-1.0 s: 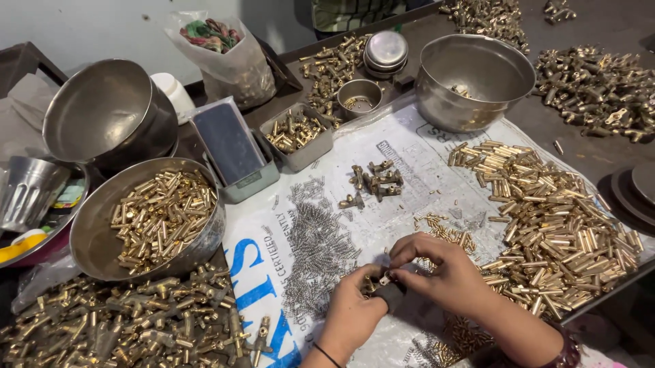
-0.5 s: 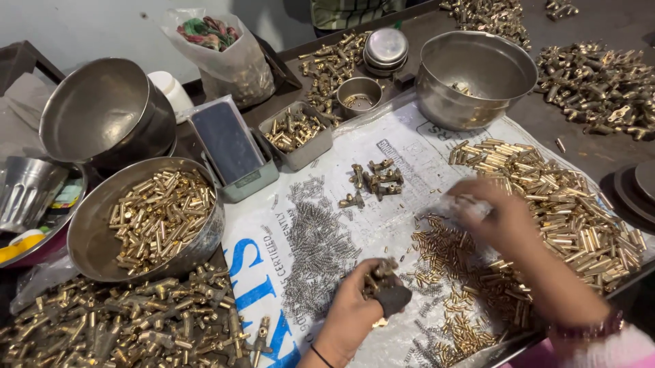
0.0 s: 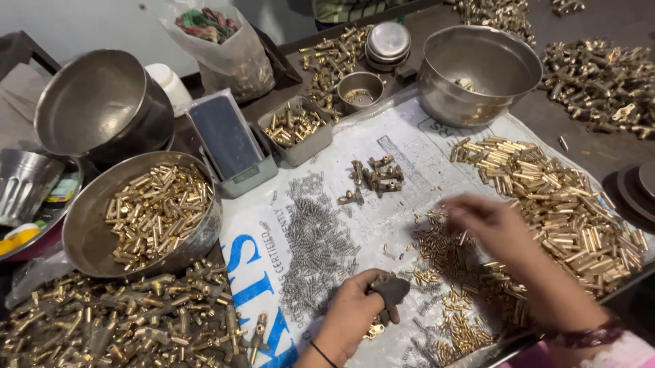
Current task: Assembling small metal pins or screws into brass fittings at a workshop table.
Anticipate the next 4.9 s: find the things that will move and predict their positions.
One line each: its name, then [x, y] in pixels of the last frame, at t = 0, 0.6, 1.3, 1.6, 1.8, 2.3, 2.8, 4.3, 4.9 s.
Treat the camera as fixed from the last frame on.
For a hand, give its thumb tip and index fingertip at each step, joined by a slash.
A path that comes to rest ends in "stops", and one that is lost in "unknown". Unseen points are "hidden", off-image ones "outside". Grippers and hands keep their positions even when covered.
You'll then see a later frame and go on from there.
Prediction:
bunch of brass fittings: [379, 305] [388, 296] [376, 307] [373, 308] [374, 307] [371, 308] [373, 304] [351, 277] [369, 276]
left hand: [390, 294]/[400, 286] [398, 306]/[406, 296] [373, 268]/[391, 286] [368, 258]/[388, 286] [369, 262]/[387, 285] [364, 271]/[383, 275] [367, 261]/[386, 275] [355, 273]/[358, 242] [378, 289]/[381, 265]
right hand: [453, 216]/[443, 208] [403, 276]/[401, 277] [413, 209]/[406, 202] [409, 212]/[402, 206] [410, 211]/[403, 204] [390, 290]/[388, 277] [396, 265]/[396, 256] [398, 278]/[382, 260] [400, 257]/[393, 247]

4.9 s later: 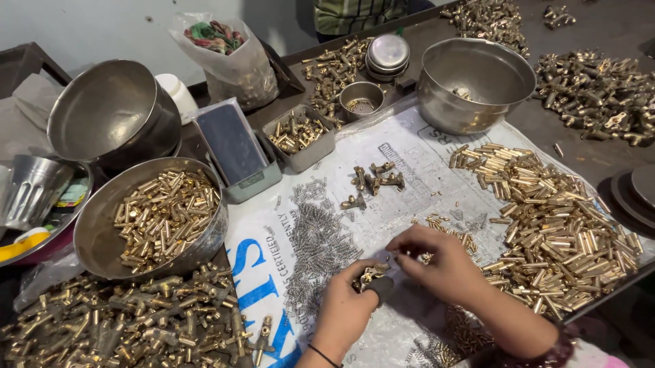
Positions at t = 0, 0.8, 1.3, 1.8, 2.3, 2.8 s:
bunch of brass fittings: [369, 278] [374, 299] [381, 304] [385, 294] [382, 312] [364, 296]
left hand: [378, 291]/[381, 267] [393, 290]/[390, 274] [392, 293]/[401, 280] [394, 310]/[400, 292] [385, 281]/[404, 273] [354, 260]/[380, 273]
right hand: [400, 259]/[392, 249] [477, 183]/[486, 178] [412, 254]/[398, 245] [401, 272]/[392, 265] [404, 286]/[392, 262] [396, 267]/[387, 254]

